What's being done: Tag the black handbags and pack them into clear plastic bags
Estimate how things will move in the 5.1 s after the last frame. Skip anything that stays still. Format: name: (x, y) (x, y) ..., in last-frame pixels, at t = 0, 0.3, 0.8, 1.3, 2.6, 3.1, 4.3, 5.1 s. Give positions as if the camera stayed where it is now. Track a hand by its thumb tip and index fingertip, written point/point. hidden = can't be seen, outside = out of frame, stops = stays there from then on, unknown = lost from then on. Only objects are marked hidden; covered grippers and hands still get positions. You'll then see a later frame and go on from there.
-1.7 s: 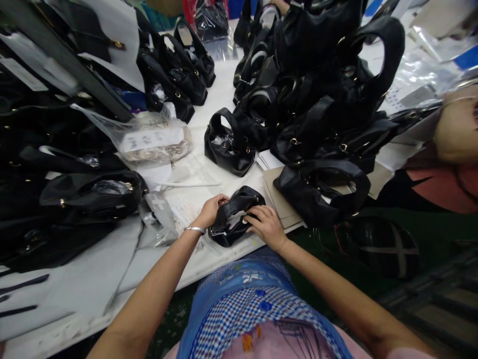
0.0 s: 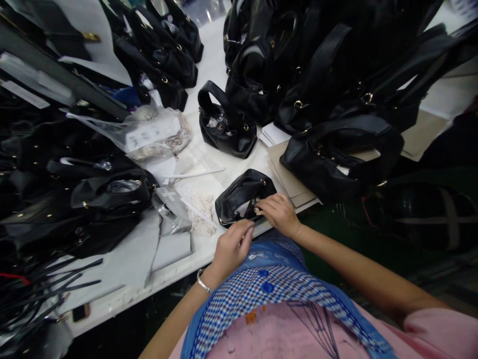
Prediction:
small black handbag: (244, 197) (244, 199) (245, 202) (244, 201) (246, 203) (244, 204) (235, 209) (236, 213)
left hand: (249, 234)/(255, 226) (253, 217)/(251, 206) (252, 214)/(247, 206) (251, 221)/(250, 212) (238, 204)/(237, 199) (238, 204)/(237, 196) (225, 207)/(233, 203) (230, 216)/(229, 210)
right hand: (259, 213)/(256, 208) (258, 217)/(253, 213) (257, 223)/(251, 208) (255, 219)/(251, 211) (250, 209)/(249, 211) (253, 208)/(248, 208) (239, 212)/(237, 209) unknown

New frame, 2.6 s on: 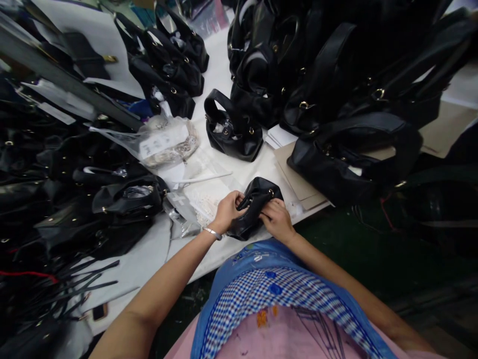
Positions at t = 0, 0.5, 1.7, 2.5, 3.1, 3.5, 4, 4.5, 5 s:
small black handbag: (253, 206) (251, 208) (242, 212) (243, 217) (243, 217) (242, 215) (244, 216) (241, 215) (237, 212)
left hand: (245, 208)/(244, 202) (245, 207)/(244, 199) (233, 211)/(240, 206) (237, 220)/(236, 214) (235, 219)/(235, 214) (236, 216)/(236, 213) (238, 219)/(234, 213) (236, 220)/(234, 213) (228, 214)/(230, 213)
right hand: (258, 212)/(256, 214) (260, 211)/(255, 211) (246, 215)/(244, 212) unknown

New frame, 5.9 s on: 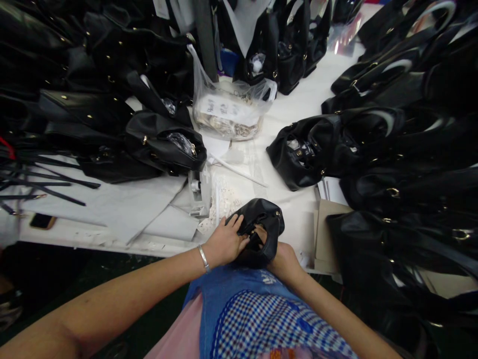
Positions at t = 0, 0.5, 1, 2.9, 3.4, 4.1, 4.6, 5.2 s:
small black handbag: (256, 231) (255, 230) (255, 231) (283, 223) (276, 214) (276, 214) (270, 216) (272, 215)
white paper strip: hidden hidden hidden hidden (214, 202) (292, 245) (333, 306) (306, 258)
left hand: (250, 241)/(248, 238) (245, 239)/(252, 234) (240, 236)/(249, 228) (290, 216)/(294, 207) (218, 218)/(215, 207) (298, 256)/(293, 240) (301, 205)/(314, 202) (294, 210)/(301, 203)
right hand: (263, 248)/(253, 233) (265, 250)/(256, 236) (257, 244)/(254, 232) (295, 235)/(297, 218) (291, 265)/(284, 254) (290, 288)/(280, 271) (335, 309)/(317, 310) (322, 239)/(309, 242)

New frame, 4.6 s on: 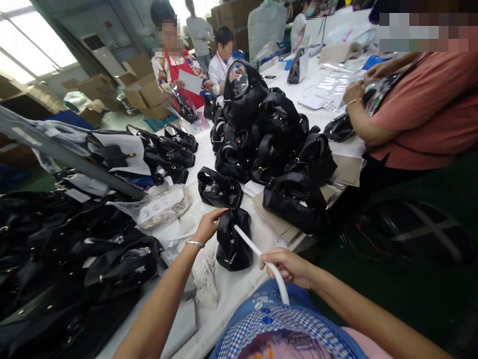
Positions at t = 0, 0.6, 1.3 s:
white paper strip: (263, 257) (233, 246) (230, 237)
left hand: (223, 219)/(229, 210) (221, 226)/(221, 218) (224, 238)/(228, 238)
right hand: (262, 258)/(260, 269) (229, 228)/(227, 237) (223, 225)/(223, 229)

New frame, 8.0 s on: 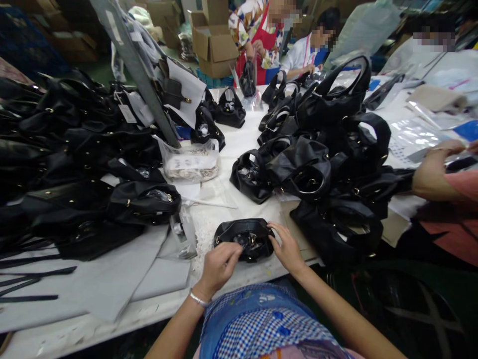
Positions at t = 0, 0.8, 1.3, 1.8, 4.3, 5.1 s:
small black handbag: (244, 240) (247, 242) (246, 241) (248, 235) (256, 241) (250, 239)
left hand: (238, 251)/(243, 248) (238, 236)/(237, 234) unknown
right hand: (271, 236)/(267, 227) (246, 253)/(237, 246) (245, 253)/(237, 249) (245, 243)/(237, 240) (255, 244)/(255, 242) (271, 278)/(264, 269)

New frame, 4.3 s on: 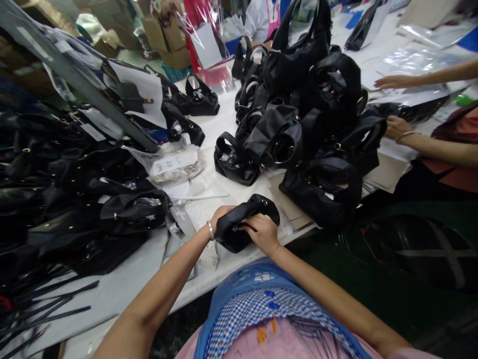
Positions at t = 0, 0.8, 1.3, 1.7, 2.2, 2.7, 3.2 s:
white paper strip: hidden (201, 252) (199, 261) (203, 262) (230, 268) (228, 257) (216, 238)
left hand: (241, 216)/(243, 213) (209, 264)/(203, 251) (199, 267)/(193, 258) (194, 263)/(201, 255) (218, 273)/(226, 276) (222, 266)/(229, 270) (217, 245)/(218, 240)
right hand: (242, 225)/(242, 223) (262, 251)/(255, 246) (241, 260)/(233, 259) (205, 270)/(199, 256) (246, 268)/(236, 249) (233, 267)/(234, 267) (220, 246)/(219, 244)

